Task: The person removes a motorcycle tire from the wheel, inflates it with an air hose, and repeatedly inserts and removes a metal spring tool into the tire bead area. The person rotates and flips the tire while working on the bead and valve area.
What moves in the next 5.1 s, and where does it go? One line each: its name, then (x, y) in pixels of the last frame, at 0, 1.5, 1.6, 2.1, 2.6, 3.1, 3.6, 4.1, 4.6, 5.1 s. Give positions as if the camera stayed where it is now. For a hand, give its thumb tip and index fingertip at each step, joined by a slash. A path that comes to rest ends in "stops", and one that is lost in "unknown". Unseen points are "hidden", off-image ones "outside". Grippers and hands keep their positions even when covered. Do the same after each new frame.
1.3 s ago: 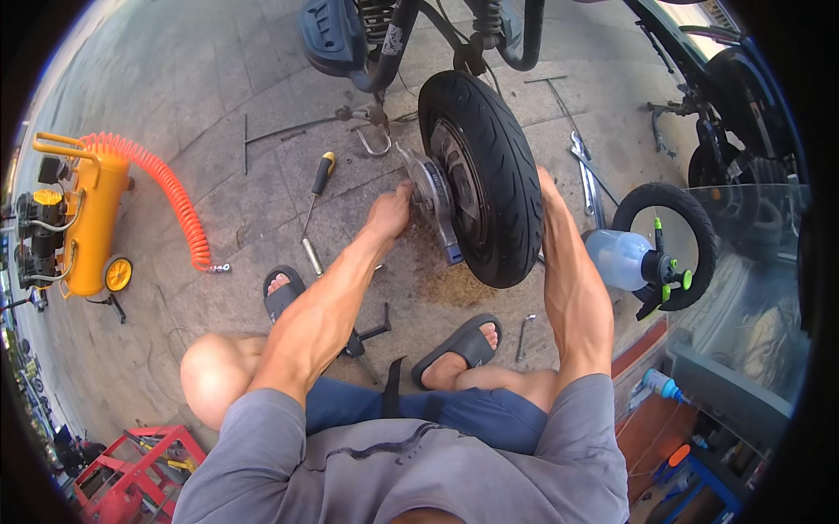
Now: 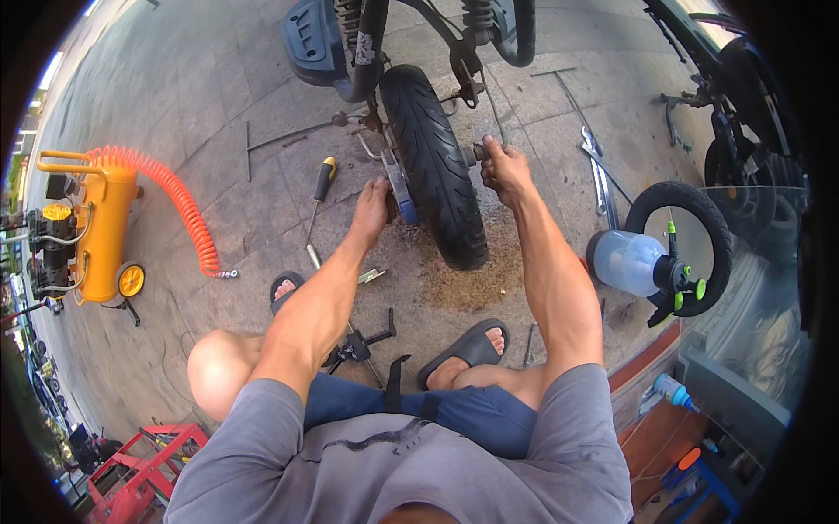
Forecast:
black scooter tire on hub-motor wheel: (433, 168) (435, 171) (432, 172) (452, 179) (461, 187) (450, 174) (455, 182) (444, 174) (426, 175) (421, 185)
left hand: (381, 175)/(393, 188) (384, 180)/(399, 199) (385, 183)/(399, 200) (390, 189)/(401, 214) (401, 198)/(401, 222) (393, 190)/(402, 200) (399, 198)/(404, 215) (391, 183)/(397, 204) (384, 179)/(398, 184) (388, 186)/(393, 183)
right hand: (485, 137)/(482, 152) (488, 137)/(481, 150) (491, 141)/(482, 149) (494, 144)/(496, 162) (499, 151)/(500, 171) (496, 149)/(491, 154) (497, 150)/(493, 161) (493, 144)/(493, 159) (485, 147)/(484, 147) (479, 155)/(477, 146)

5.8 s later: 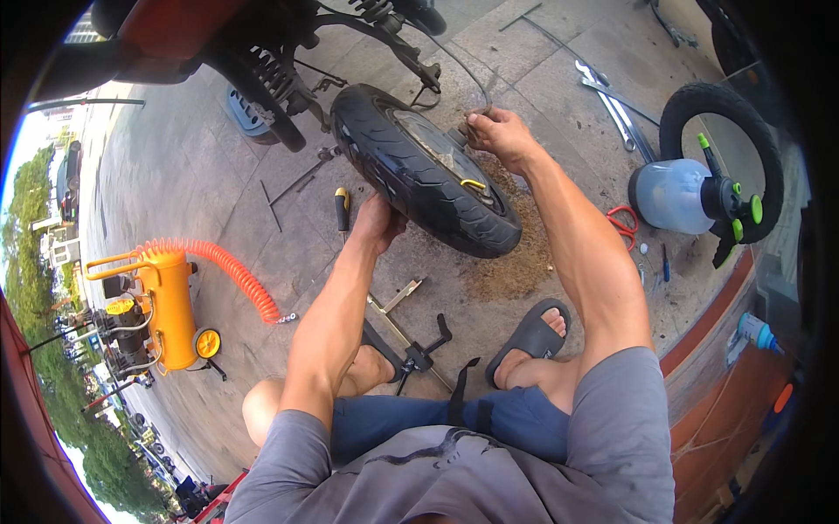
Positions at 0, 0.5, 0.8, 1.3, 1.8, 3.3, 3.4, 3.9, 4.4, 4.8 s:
black scooter tire on hub-motor wheel: (423, 172) (429, 155) (450, 143) (479, 143) (351, 173) (430, 184) (431, 183) (432, 181) (441, 187) (448, 187)
orange coiled air hose: (228, 263) (228, 263) (228, 263) (217, 258) (203, 252) (349, 278) (361, 277) (364, 281) (389, 298) (394, 296)
left hand: (392, 186)/(404, 191) (374, 209)/(371, 206) (307, 291)/(305, 280) (297, 315)/(294, 311) (367, 298)/(357, 277) (447, 200)/(441, 189) (449, 206)/(441, 188) (450, 220)/(435, 191) (437, 244)/(424, 211) (440, 250)/(422, 208)
right hand: (466, 117)/(464, 119) (471, 107)/(473, 113) (483, 107)/(487, 113) (512, 92)/(522, 101) (352, 312)/(352, 269) (507, 247)/(501, 249) (504, 248)/(498, 252) (488, 255)/(493, 259) (469, 258)/(498, 274) (469, 256)/(496, 273)

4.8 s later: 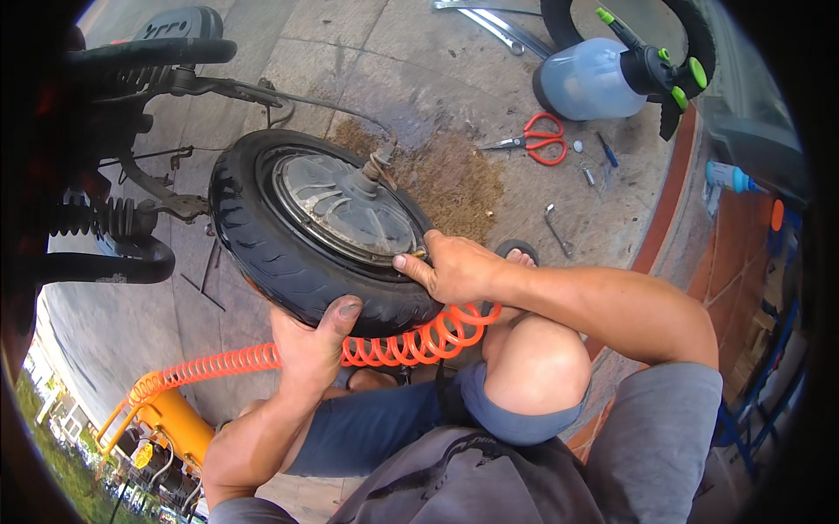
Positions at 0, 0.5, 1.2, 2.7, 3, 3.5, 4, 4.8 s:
black scooter tire on hub-motor wheel: (325, 229) (324, 231) (319, 236) (297, 243) (298, 244) (312, 243) stops
orange coiled air hose: (343, 351) (344, 345) (345, 352) (262, 377) (269, 369) (325, 359) (331, 362) (335, 359)
left hand: (355, 298)/(318, 253) (358, 300)/(328, 253) (350, 286)/(323, 242) (366, 275)/(320, 232) (362, 275)/(313, 234) (353, 273)/(319, 235) stops
right hand: (397, 262)/(435, 257) (400, 258)/(434, 252) (398, 257)/(426, 246) (405, 253)/(433, 245) (402, 253)/(431, 245) stops

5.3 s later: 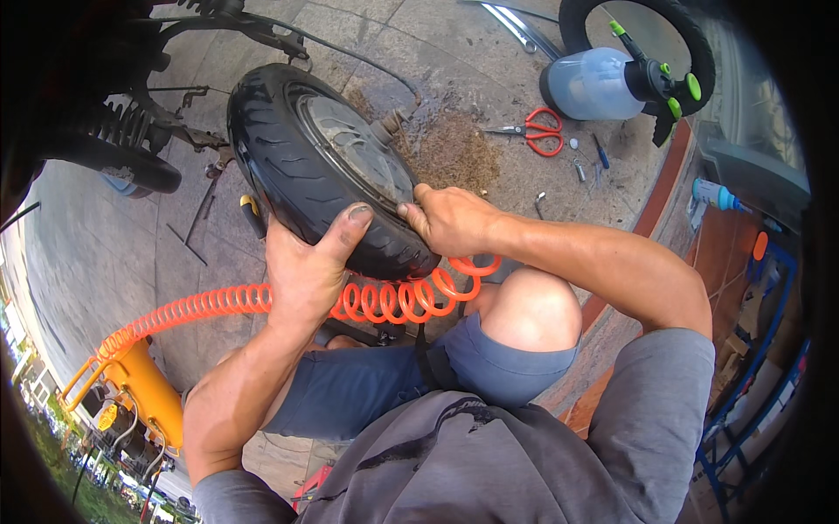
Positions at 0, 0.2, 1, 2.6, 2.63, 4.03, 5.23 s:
orange coiled air hose: (328, 301) (328, 304) (321, 311) (156, 315) stops
left hand: (363, 211)/(331, 176) (363, 210)/(332, 174) (362, 207)/(330, 174) (262, 125)/(279, 125) (258, 127)/(274, 125) (233, 125)/(243, 120) (226, 146)/(248, 149)
right hand: (399, 208)/(427, 209) (399, 208)/(428, 211) (398, 207)/(425, 208) (427, 235)/(436, 231) (426, 238)/(435, 233) (418, 224)/(427, 218) (352, 114)/(366, 143)

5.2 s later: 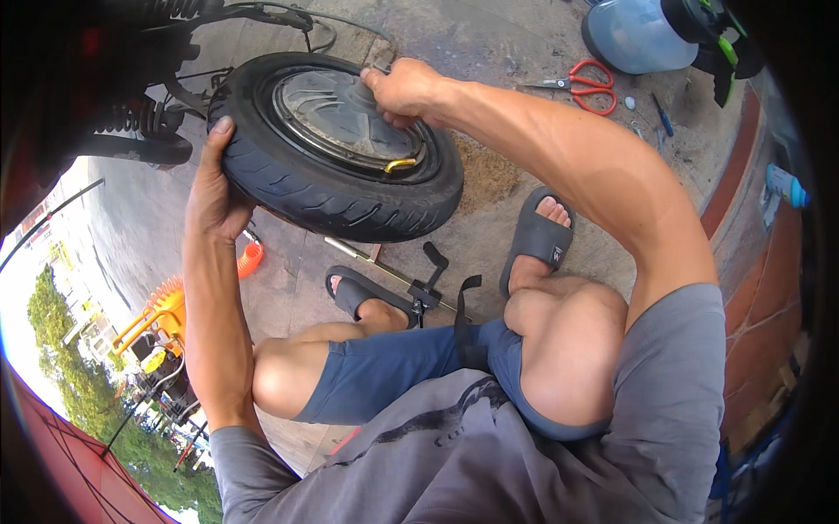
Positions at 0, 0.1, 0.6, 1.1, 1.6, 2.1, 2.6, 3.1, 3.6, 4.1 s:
black scooter tire on hub-motor wheel: (336, 144) (341, 152) (311, 121) (341, 156) (322, 131) (347, 152) (332, 139) (347, 161) (343, 155) (317, 126)
left hand: (222, 120)/(255, 118) (236, 137)/(264, 133) (360, 177)/(325, 149) (241, 138)/(267, 137) (334, 164)/(281, 144) (254, 146)/(285, 137) (290, 154)/(292, 131) (373, 227)/(336, 177) (328, 194)/(313, 160) (214, 101)/(249, 91)
right hand: (358, 74)/(383, 102) (365, 78)/(387, 100) (334, 49)/(358, 63) (367, 85)/(387, 95) (368, 72)/(355, 74) (375, 86)/(366, 84) (372, 84)/(356, 75) (388, 106)/(368, 94) (386, 94)/(373, 81) (424, 139)/(395, 161)

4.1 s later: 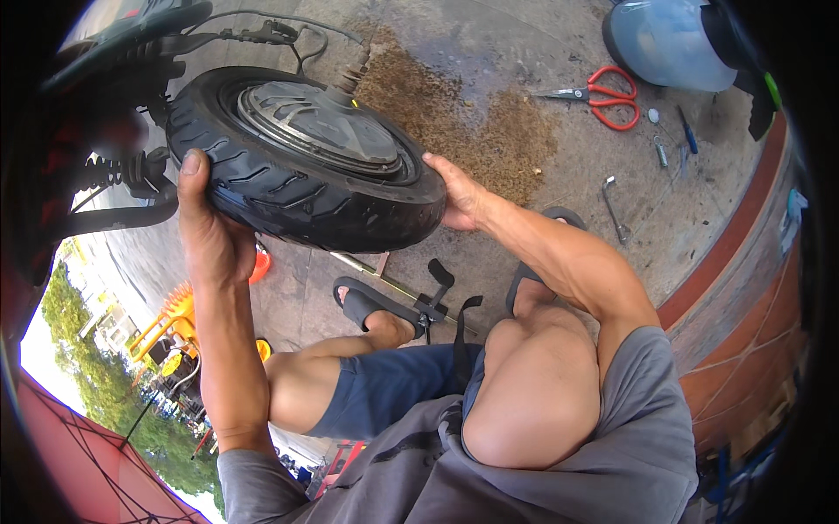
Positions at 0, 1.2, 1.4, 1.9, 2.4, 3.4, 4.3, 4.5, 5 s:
black scooter tire on hub-motor wheel: (307, 157) (306, 160) (304, 160) (305, 161) (289, 150) (273, 219) (269, 221) (270, 225) (267, 229)
left hand: (185, 162)/(227, 133) (161, 174)/(197, 142) (160, 189)/(196, 156) (159, 174)/(193, 148) (156, 196)/(187, 161) (247, 338)/(204, 252) (224, 343)/(191, 262) (219, 342)/(189, 256) (197, 350)/(181, 275)
right hand: (426, 156)/(397, 177) (425, 164)/(395, 187) (435, 156)/(403, 186) (425, 165)/(387, 191) (410, 161)/(384, 183) (355, 153)/(345, 145) (354, 153)/(347, 143) (354, 160)/(346, 150) (357, 162)/(352, 153)

